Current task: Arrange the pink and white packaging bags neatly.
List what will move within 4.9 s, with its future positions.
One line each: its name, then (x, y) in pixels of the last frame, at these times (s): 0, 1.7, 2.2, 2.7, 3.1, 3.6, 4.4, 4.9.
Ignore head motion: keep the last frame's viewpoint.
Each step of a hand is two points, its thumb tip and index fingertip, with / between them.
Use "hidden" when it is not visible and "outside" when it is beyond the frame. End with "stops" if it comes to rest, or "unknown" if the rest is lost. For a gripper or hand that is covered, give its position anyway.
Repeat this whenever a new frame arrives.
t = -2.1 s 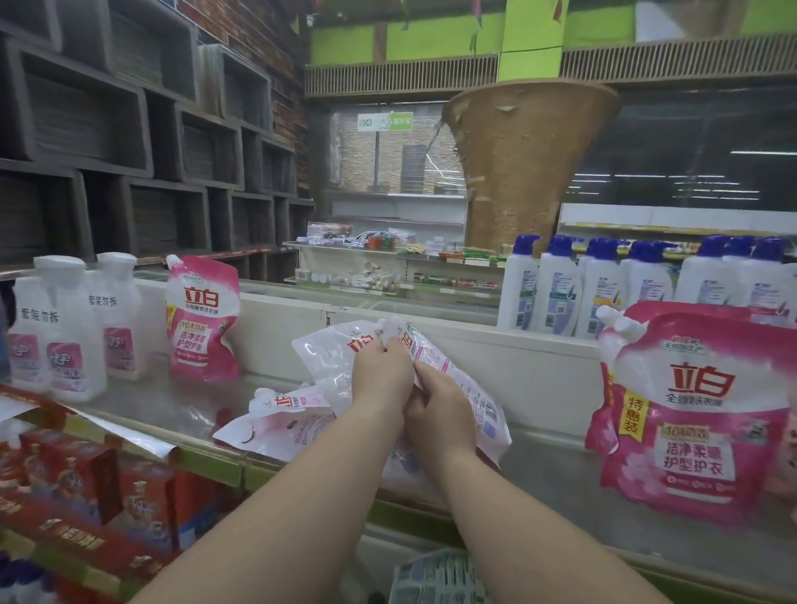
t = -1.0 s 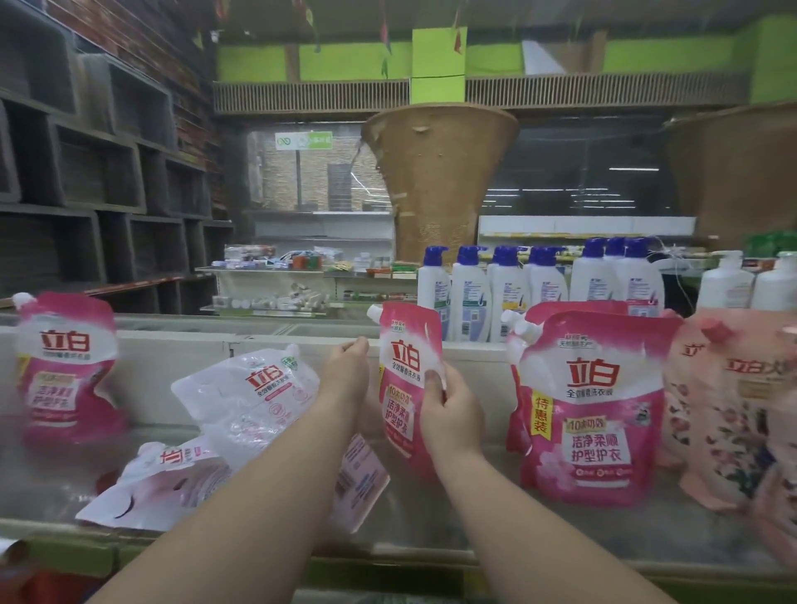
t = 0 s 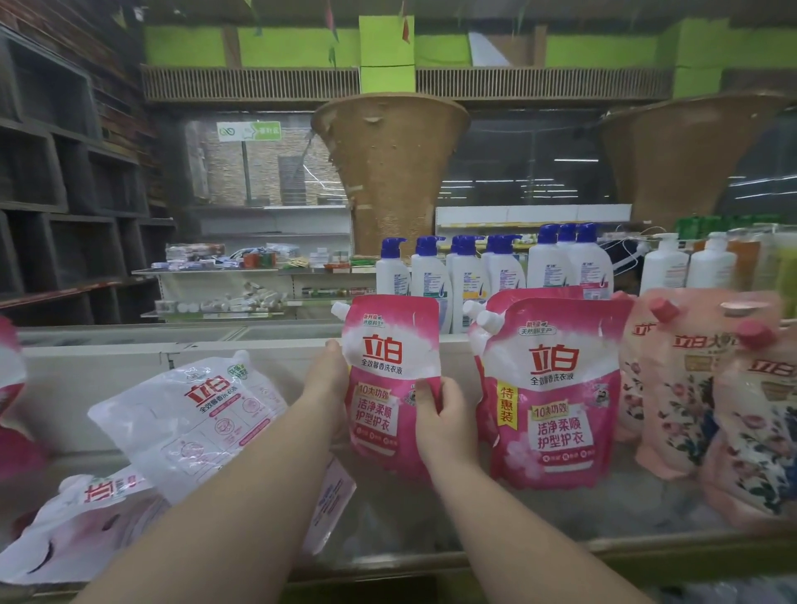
left hand: (334, 349)/(356, 368) (362, 357)/(385, 363) (341, 366)/(356, 378) (350, 367)/(375, 376) (352, 363)/(380, 371) (367, 367)/(368, 378) (355, 418)/(365, 429) (329, 459)/(337, 463)
right hand: (426, 375)/(418, 390) (441, 367)/(435, 378) (444, 367)/(434, 367) (450, 368)/(438, 361) (454, 365)/(441, 362) (447, 372)/(468, 348) (426, 420)/(451, 402) (411, 456)/(439, 432)

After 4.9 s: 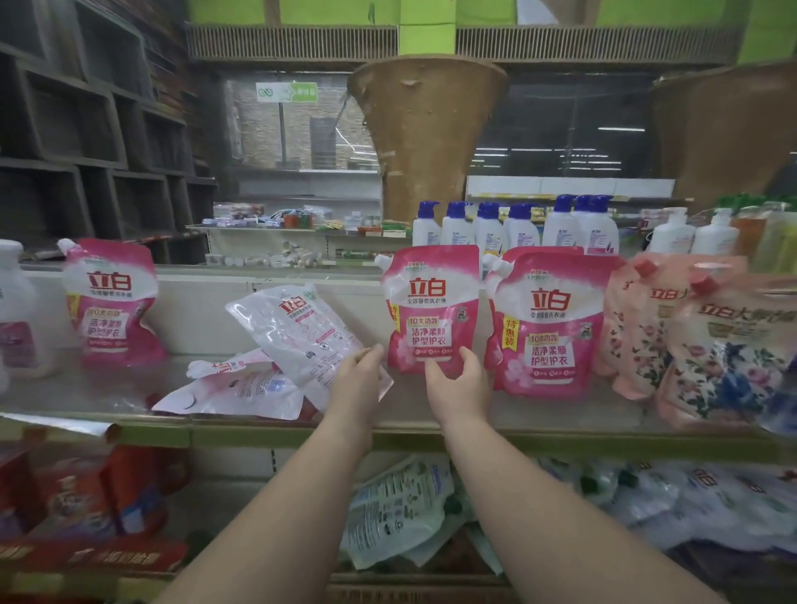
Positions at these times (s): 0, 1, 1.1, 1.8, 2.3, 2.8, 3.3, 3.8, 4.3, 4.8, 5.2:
pink and white detergent pouch: (306, 345) (306, 345) (306, 345) (302, 344) (296, 345) (318, 330) (343, 327) (374, 328) (381, 335) (396, 334) (406, 333)
left hand: (381, 349)/(385, 354) (339, 381)/(337, 375) (324, 381)/(321, 378) (271, 360)/(273, 351) (275, 343)/(288, 342) (304, 339)/(308, 329) (304, 308)/(346, 323) (350, 309)/(371, 319) (353, 289)/(386, 317) (352, 293)/(393, 322) (357, 300)/(380, 323)
right hand: (436, 354)/(456, 344) (426, 382)/(458, 364) (406, 381)/(440, 361) (324, 370)/(364, 347) (277, 364)/(330, 334) (295, 362)/(329, 325) (328, 352)/(353, 329) (369, 348)/(388, 330) (378, 349)/(393, 330) (406, 344)/(415, 331) (436, 336)/(443, 331)

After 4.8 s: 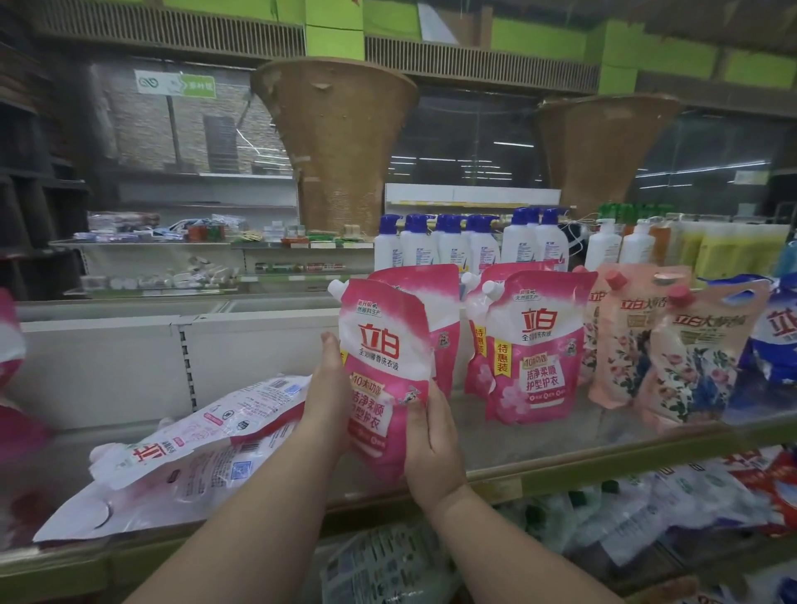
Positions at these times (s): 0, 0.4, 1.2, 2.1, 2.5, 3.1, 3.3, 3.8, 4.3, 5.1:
pink and white detergent pouch: (385, 374) (395, 371) (400, 366) (411, 360) (422, 356) stops
left hand: (328, 330)/(377, 359) (338, 340)/(361, 361) (335, 379)/(352, 382) (356, 372)/(363, 364) (368, 369)/(375, 362) (370, 368)/(384, 367) (371, 368)/(387, 372) (375, 376)/(388, 379) (375, 374)/(379, 378) (381, 373)/(373, 383)
right hand: (412, 391)/(411, 369) (439, 375)/(436, 364) (451, 360)/(440, 376) (462, 354)/(445, 380) (469, 349)/(452, 374) (469, 348)/(451, 367) (471, 350)/(450, 365) (473, 354)/(452, 365) stops

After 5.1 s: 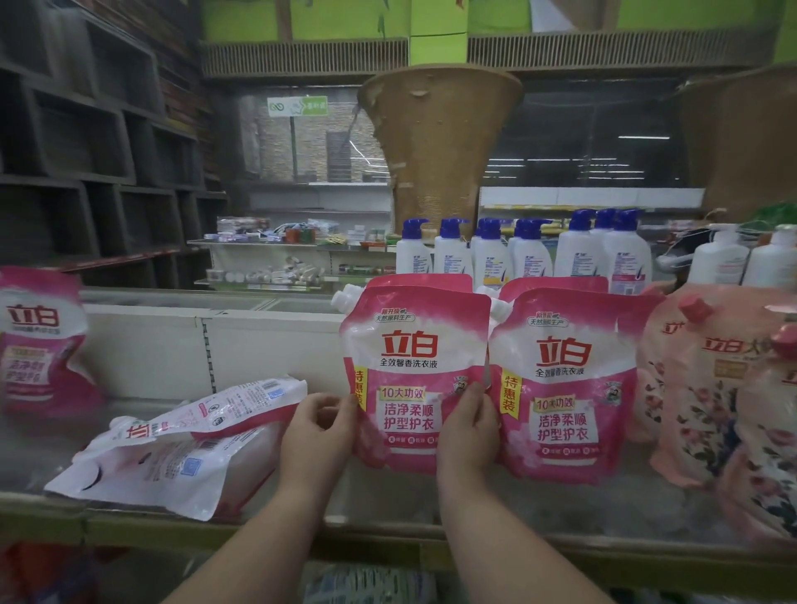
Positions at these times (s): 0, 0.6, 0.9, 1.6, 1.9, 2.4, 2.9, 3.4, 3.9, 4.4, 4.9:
pink and white detergent pouch: (205, 415) (205, 415) (205, 415) (205, 415) (205, 415) (205, 415) (205, 415) (221, 410) (212, 401) (217, 379) (259, 360)
left hand: (354, 390)/(349, 400) (346, 395)/(337, 398) (304, 412)/(303, 410) (159, 478)/(162, 467) (94, 478)/(97, 468) (44, 478)/(53, 452) (71, 464)/(83, 413) (102, 431)/(122, 416) (132, 385)/(137, 377) (117, 346)/(104, 351) (179, 358)/(185, 357)
right hand: (479, 386)/(452, 398) (478, 393)/(455, 403) (444, 399)/(452, 405) (267, 460)/(321, 435) (211, 466)/(270, 439) (150, 460)/(213, 425) (127, 460)/(187, 395) (142, 443)/(152, 415) (168, 394)/(175, 398) (198, 346)/(200, 366) (238, 312)/(239, 327)

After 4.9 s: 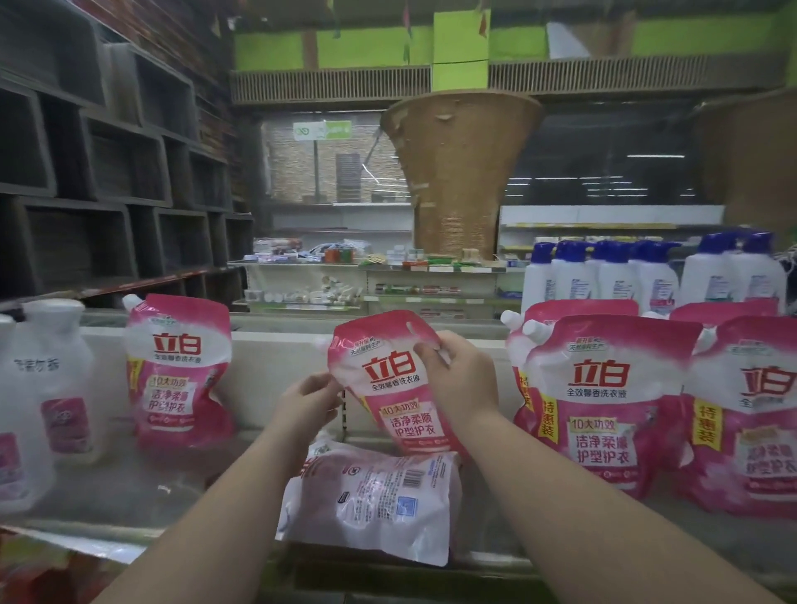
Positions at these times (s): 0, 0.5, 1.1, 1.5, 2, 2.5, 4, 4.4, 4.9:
pink and white detergent pouch: (401, 386) (420, 382) (437, 379) (429, 377) stops
left hand: (340, 386)/(342, 385) (369, 382)/(374, 390) (378, 360)/(386, 370) (370, 360)/(378, 368) (364, 362)/(374, 368) (362, 364)/(372, 365) (385, 395)/(398, 382) (377, 421)/(398, 386) (372, 406)/(368, 378)
right hand: (424, 340)/(420, 356) (446, 333)/(446, 339) (469, 330)/(466, 334) (461, 328)/(463, 328) (461, 326)/(462, 334) (442, 337)/(464, 342) (471, 388)/(465, 374) (472, 399)/(464, 384) (469, 397)/(465, 385)

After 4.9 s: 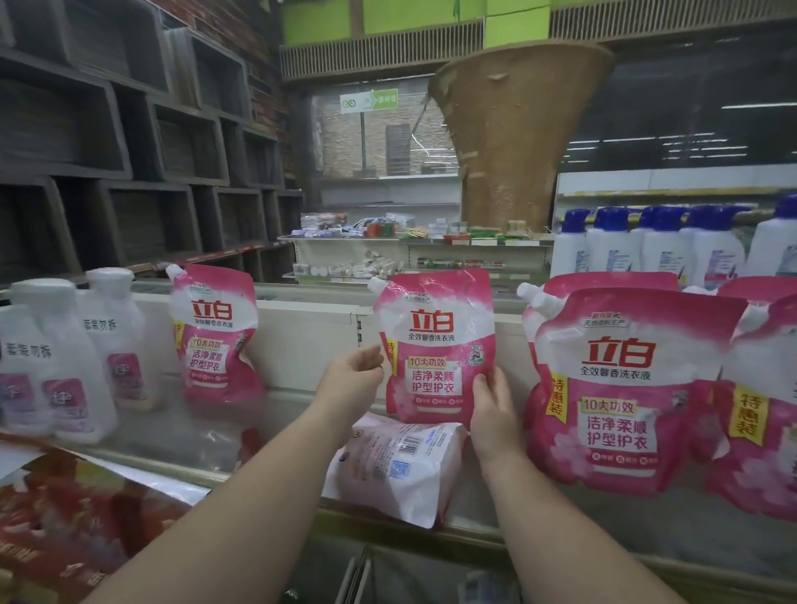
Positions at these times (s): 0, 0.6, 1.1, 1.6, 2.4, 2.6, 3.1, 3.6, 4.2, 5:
pink and white detergent pouch: (395, 466) (395, 466) (395, 466) (389, 456) (380, 452) (378, 443) (378, 423) (381, 408) (394, 397) (405, 391)
left hand: (378, 375)/(378, 349) (337, 392)/(333, 370) (323, 433)/(325, 397) (337, 508)/(339, 423) (324, 472)/(329, 469) (329, 451)/(332, 458) (344, 426)/(343, 428) (356, 376)/(360, 382) (354, 332)/(350, 312) (349, 403)/(349, 390)
right hand: (478, 372)/(477, 359) (452, 381)/(465, 368) (416, 418)/(448, 390) (414, 433)/(439, 410) (408, 432)/(421, 411) (374, 436)/(384, 410) (350, 431)/(355, 427) (372, 385)/(379, 402) (393, 354)/(393, 371) (413, 358)/(409, 370)

